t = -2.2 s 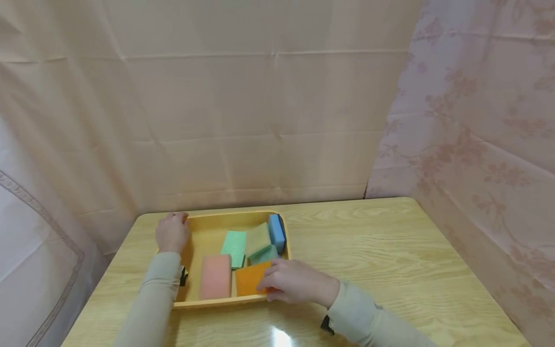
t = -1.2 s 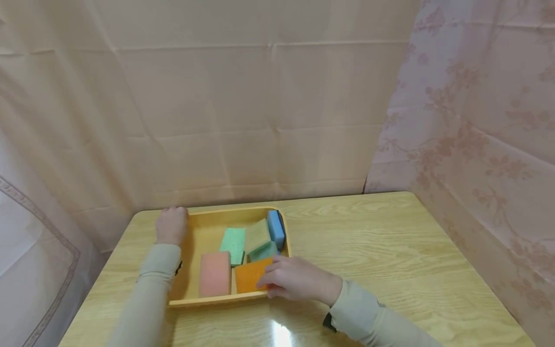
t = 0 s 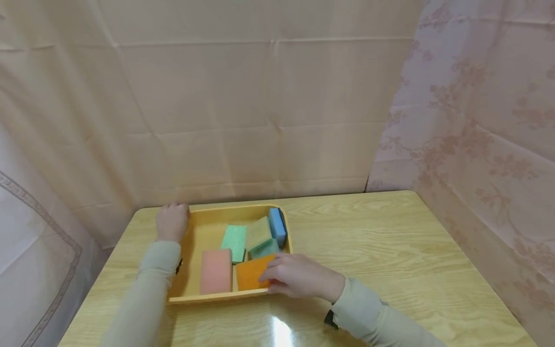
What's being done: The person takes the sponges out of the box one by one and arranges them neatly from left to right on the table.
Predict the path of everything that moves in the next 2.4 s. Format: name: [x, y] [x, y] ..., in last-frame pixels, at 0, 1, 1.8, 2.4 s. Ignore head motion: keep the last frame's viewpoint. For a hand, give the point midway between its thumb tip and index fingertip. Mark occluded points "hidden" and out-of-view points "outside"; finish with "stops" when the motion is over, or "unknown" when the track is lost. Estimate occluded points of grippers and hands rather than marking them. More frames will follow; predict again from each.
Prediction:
right hand: [265, 288] [262, 270] [266, 270] [269, 270]

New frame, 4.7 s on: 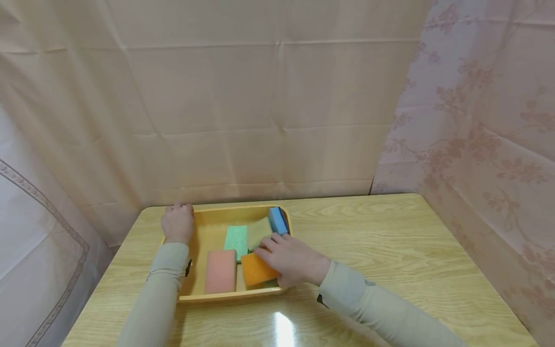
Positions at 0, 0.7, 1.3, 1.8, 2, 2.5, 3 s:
orange sponge: [261, 268] [263, 264] [270, 250] [301, 228] [317, 221] [351, 211] [368, 214]
right hand: [267, 264] [268, 261] [276, 249] [306, 228] [323, 222] [357, 215] [372, 217]

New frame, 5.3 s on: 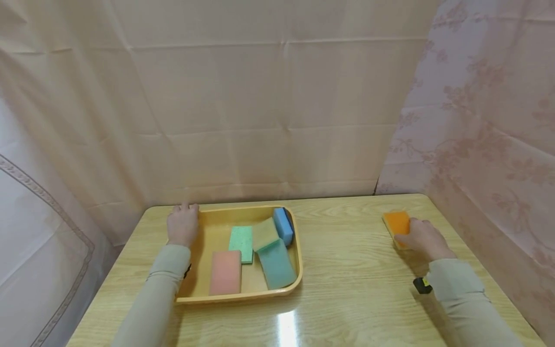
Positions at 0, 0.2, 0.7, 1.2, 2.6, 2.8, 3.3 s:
right hand: [405, 233] [404, 234] [404, 236] [404, 238] [399, 235] [398, 234] [395, 228]

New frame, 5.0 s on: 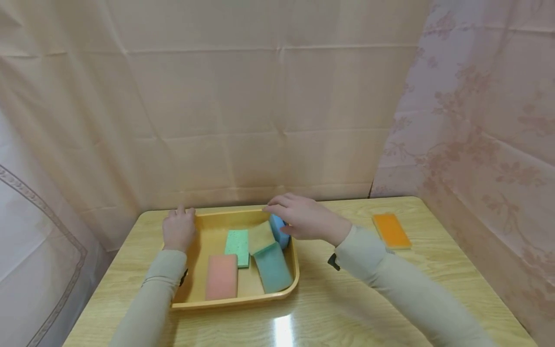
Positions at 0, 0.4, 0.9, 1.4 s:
right hand: [273, 220] [253, 228] [229, 247] [209, 263]

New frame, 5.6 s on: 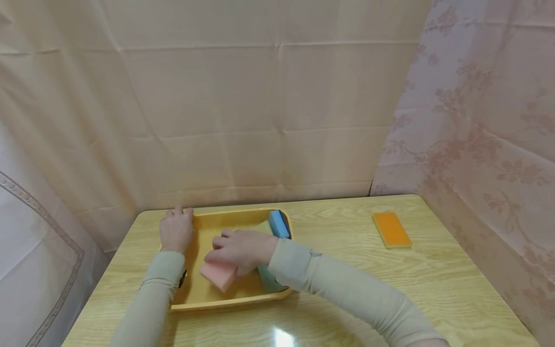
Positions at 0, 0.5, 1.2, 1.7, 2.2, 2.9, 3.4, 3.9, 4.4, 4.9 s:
pink sponge: [221, 271] [228, 265] [237, 257] [244, 251] [264, 238] [289, 228] [309, 222] [317, 218] [331, 214] [341, 211]
right hand: [222, 271] [229, 264] [237, 256] [244, 251] [263, 238] [287, 230] [303, 223] [310, 219] [324, 211] [339, 208]

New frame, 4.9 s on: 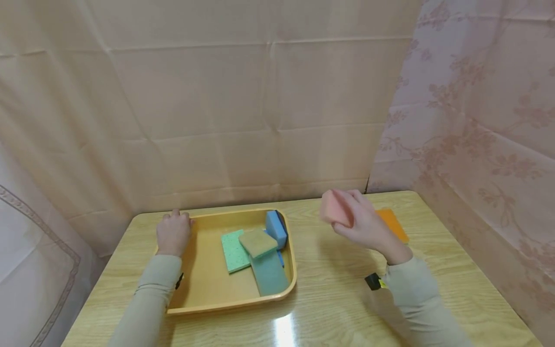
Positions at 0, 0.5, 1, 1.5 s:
pink sponge: [337, 209] [348, 209] [357, 219] [362, 223]
right hand: [335, 206] [344, 202] [352, 208] [357, 212]

